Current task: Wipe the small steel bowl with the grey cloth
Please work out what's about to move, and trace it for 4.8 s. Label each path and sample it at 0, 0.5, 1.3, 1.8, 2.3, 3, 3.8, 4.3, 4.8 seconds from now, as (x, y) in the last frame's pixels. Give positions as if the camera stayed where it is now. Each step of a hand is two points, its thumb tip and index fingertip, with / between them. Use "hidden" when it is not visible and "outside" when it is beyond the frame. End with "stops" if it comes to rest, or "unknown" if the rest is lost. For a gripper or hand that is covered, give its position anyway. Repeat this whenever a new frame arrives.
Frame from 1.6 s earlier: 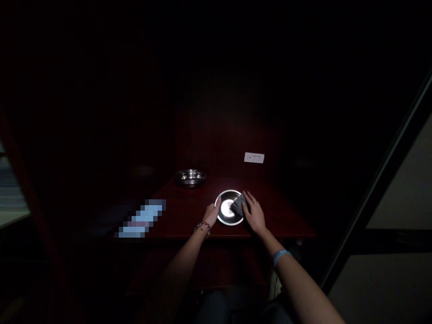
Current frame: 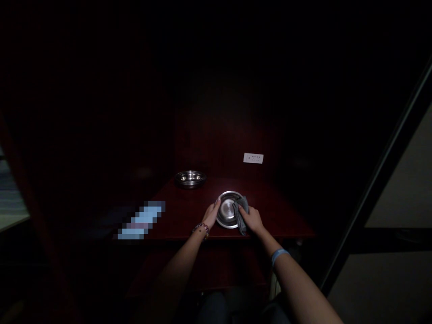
left hand: (220, 199)/(226, 202) (223, 200)/(228, 202) (223, 202)/(228, 202) (226, 207)/(227, 206) (222, 208)/(226, 208) (226, 209)/(225, 209) stops

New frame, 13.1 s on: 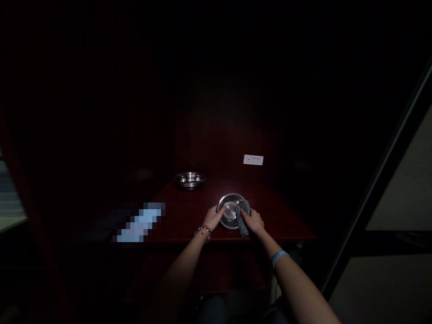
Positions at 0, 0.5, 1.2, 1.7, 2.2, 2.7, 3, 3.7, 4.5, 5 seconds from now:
small steel bowl: (232, 211) (236, 202) (231, 205) (230, 206) stops
grey cloth: (243, 218) (245, 211) (235, 219) (235, 219) (236, 221) stops
left hand: (226, 207)/(227, 207) (233, 213)/(229, 204) (222, 209)/(226, 207) (221, 209)/(225, 209) (223, 204)/(226, 208) stops
right hand: (242, 209)/(244, 211) (246, 204)/(246, 206) (236, 210)/(236, 212) (237, 210)/(238, 215) stops

